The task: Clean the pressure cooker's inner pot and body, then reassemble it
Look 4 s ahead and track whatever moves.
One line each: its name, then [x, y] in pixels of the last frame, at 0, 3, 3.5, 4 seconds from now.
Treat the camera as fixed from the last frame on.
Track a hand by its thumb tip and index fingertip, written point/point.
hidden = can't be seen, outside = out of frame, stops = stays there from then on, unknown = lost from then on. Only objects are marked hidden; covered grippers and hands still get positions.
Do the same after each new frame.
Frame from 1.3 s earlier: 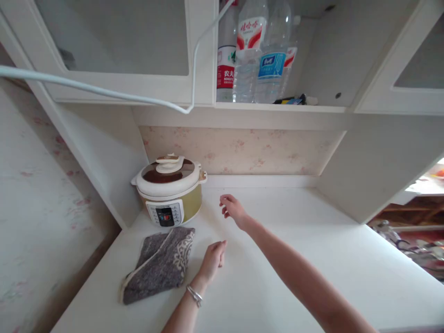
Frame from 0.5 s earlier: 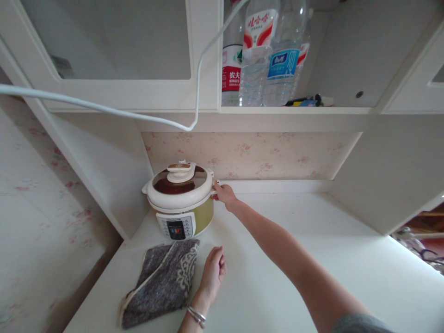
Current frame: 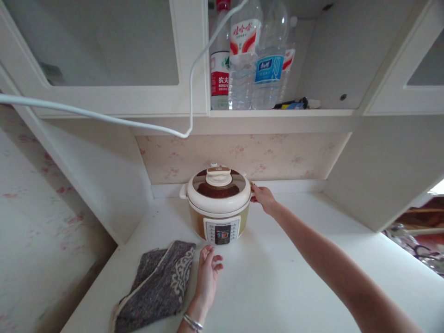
gold and white pressure cooker body: [220, 220] [240, 211] stops
round cooker lid with white rim: [219, 187] hidden [305, 208] [304, 218]
left hand: [213, 249]/[212, 247] [229, 239]/[222, 227] [231, 241]/[226, 228] [231, 241]/[229, 232]

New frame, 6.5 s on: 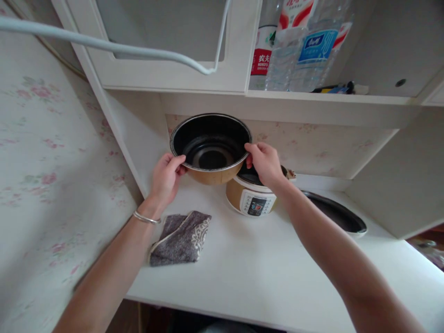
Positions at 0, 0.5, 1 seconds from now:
gold inner pot with black interior: [211, 149] [190, 187] [193, 188]
left hand: [185, 157]/[177, 166] [170, 193]/[165, 197] [175, 191]/[174, 194]
right hand: [247, 146]/[248, 156] [215, 190]/[212, 192] [168, 244]/[180, 233]

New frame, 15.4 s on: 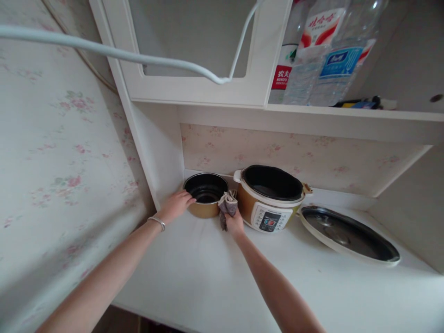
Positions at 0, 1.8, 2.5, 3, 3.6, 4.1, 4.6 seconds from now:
gray patterned cloth: hidden hidden [227, 204] [228, 205] [226, 207] [220, 210] [197, 221]
left hand: [195, 199]/[193, 200] [193, 202]/[195, 196] [193, 196]/[193, 189] [199, 206]/[204, 200] [198, 202]/[200, 202] [188, 196]/[190, 193] [183, 194]/[185, 193]

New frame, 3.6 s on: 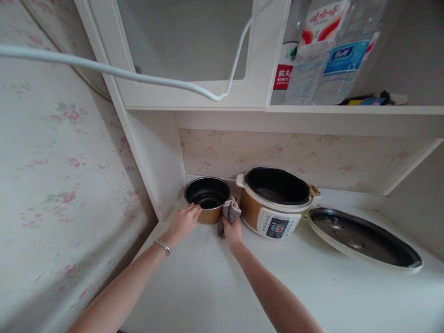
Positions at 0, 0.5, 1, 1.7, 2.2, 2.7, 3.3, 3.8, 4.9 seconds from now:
gray patterned cloth: [230, 214] [223, 217] [200, 231] [248, 272] [272, 274] [282, 268] [287, 167] [268, 176] hidden
left hand: [200, 210]/[203, 210] [190, 204]/[191, 200] [184, 203]/[186, 201] [244, 264]/[242, 249] [271, 264]/[271, 260] [291, 261]/[289, 257] [287, 172]/[285, 164] [275, 194]/[277, 196] unknown
right hand: [224, 216]/[229, 210] [218, 221]/[222, 214] [204, 232]/[207, 218] [255, 257]/[248, 244] [288, 247]/[275, 238] [296, 248]/[284, 238] [292, 262]/[282, 265] stops

